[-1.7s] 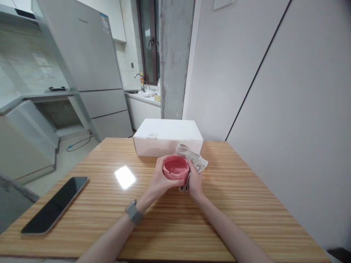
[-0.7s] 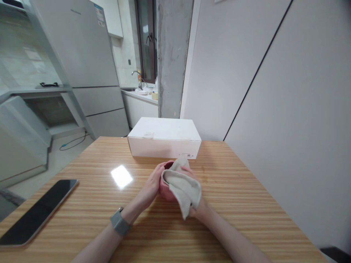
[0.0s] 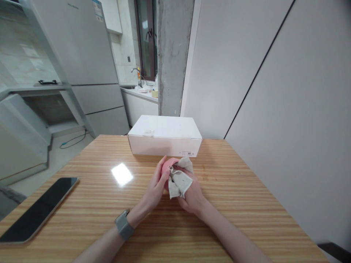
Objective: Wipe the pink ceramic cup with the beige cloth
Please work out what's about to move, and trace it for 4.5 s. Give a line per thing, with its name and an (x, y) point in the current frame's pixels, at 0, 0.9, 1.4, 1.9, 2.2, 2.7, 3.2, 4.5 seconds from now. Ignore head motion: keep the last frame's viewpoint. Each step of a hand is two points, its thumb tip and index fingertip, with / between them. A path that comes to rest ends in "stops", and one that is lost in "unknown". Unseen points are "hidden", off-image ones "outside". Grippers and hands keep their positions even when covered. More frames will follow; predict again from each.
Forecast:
pink ceramic cup: (168, 169) (165, 178) (167, 178) (169, 182) (172, 179) (168, 181) (172, 180) (176, 179)
beige cloth: (180, 179) (178, 186) (182, 188) (184, 187) (187, 186) (181, 192) (187, 183) (192, 187)
left hand: (169, 169)/(167, 158) (167, 164)/(174, 170) (164, 163)/(172, 169) (168, 167)/(175, 172) (169, 170)/(176, 179) (164, 164)/(170, 174) (170, 168)/(178, 171) (172, 173)/(179, 180)
right hand: (175, 192)/(168, 173) (170, 198)/(163, 188) (173, 199)/(167, 187) (176, 200)/(171, 193) (178, 200)/(174, 193) (174, 201)/(170, 193) (179, 197)/(174, 189) (180, 201)/(180, 196)

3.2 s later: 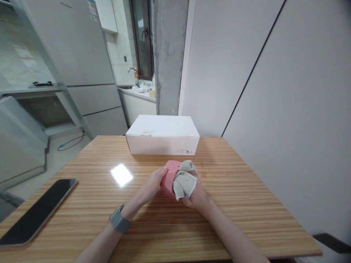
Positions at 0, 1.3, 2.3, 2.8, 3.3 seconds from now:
beige cloth: (185, 180) (190, 184) hidden (183, 192) (186, 187)
left hand: (167, 167)/(176, 169) (169, 171)/(176, 178) (168, 169)/(172, 173) (171, 169)/(176, 171) (171, 171)/(176, 168)
right hand: (176, 194)/(172, 186) (178, 198)/(179, 193) unknown

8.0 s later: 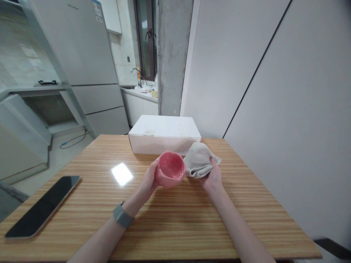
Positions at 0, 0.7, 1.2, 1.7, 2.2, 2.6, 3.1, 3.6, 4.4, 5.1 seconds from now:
pink ceramic cup: (171, 169) (172, 177) (178, 173) (176, 174) (179, 169) (177, 174) (173, 169) (176, 175) (179, 172) (173, 171)
beige cloth: (199, 160) (190, 165) (197, 165) (191, 163) (197, 164) (191, 163) (193, 166) (189, 162) (194, 164) (189, 165)
left hand: (159, 157)/(170, 158) (163, 160)/(177, 166) (167, 164)/(178, 164) (166, 165)/(175, 169) (169, 166)/(174, 164) (180, 185)/(169, 154) (181, 179)/(162, 157) (176, 181)/(170, 156) (173, 171)/(170, 157) (174, 170)/(164, 153)
right hand: (208, 157)/(202, 152) (188, 160)/(179, 161) (196, 160)/(187, 160) (188, 158)/(181, 161) (195, 162)/(188, 160) (188, 161)/(181, 162) (190, 164)/(184, 160) (187, 163)/(178, 161) (190, 163)/(184, 160) (186, 163)/(179, 160)

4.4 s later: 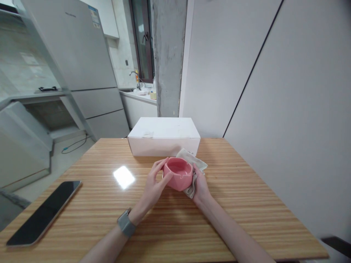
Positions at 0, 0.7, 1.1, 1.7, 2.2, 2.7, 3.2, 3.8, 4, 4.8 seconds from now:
pink ceramic cup: (178, 174) (173, 173) (173, 172) (173, 174) (176, 172) (171, 170) (165, 165) (167, 166) (171, 167) (165, 166)
beige cloth: (194, 165) (189, 166) (189, 168) (190, 165) (193, 166) (189, 166) (182, 181) (180, 178) (182, 182) (208, 195)
left hand: (172, 172)/(169, 159) (173, 172)/(163, 155) (172, 172)/(163, 157) (176, 180)/(164, 154) (174, 176)/(166, 155) (177, 180)/(164, 153) (174, 174)/(155, 153) (168, 169)/(155, 155) (179, 180)/(160, 154) (173, 173)/(155, 154)
right hand: (190, 164)/(183, 161) (186, 165)/(179, 161) (187, 165)/(184, 160) (187, 163)/(179, 160) (191, 163)/(184, 159) (188, 163)/(178, 160) (182, 167)/(173, 165) (184, 165)/(173, 164) (183, 164)/(173, 164) (220, 181)/(207, 182)

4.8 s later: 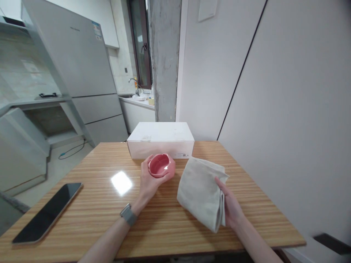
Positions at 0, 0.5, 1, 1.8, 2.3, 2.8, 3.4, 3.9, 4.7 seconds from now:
pink ceramic cup: (162, 167) (190, 173) (213, 171) (210, 169) stops
beige cloth: (201, 192) (231, 218) (234, 215) (238, 221) (235, 214) stops
left hand: (169, 173)/(152, 156) (197, 182)/(183, 159) (224, 182)/(212, 160) (238, 195)/(238, 187) unknown
right hand: (210, 179)/(200, 180) (231, 194)/(226, 185) (237, 198)/(235, 180) (241, 195)/(238, 183) (214, 204)/(211, 193) (186, 212)/(183, 213) (174, 217)/(174, 228) stops

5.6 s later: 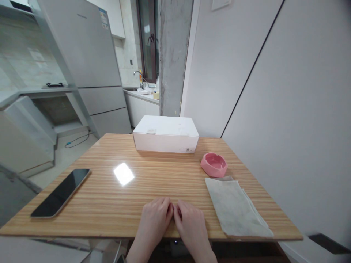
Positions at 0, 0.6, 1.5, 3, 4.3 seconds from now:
pink ceramic cup: (214, 165) (214, 165) (218, 164) (133, 157) (133, 157)
beige cloth: (236, 207) (236, 207) (236, 207) (235, 205) (115, 198)
left hand: (167, 204)/(169, 211) (167, 205)/(169, 211) (231, 181)/(212, 150) (138, 160)/(129, 145) (111, 194)/(107, 185)
right hand: (177, 207)/(176, 215) (177, 205)/(176, 215) (180, 210)/(176, 212) (216, 223)/(223, 216) (196, 211)/(193, 213)

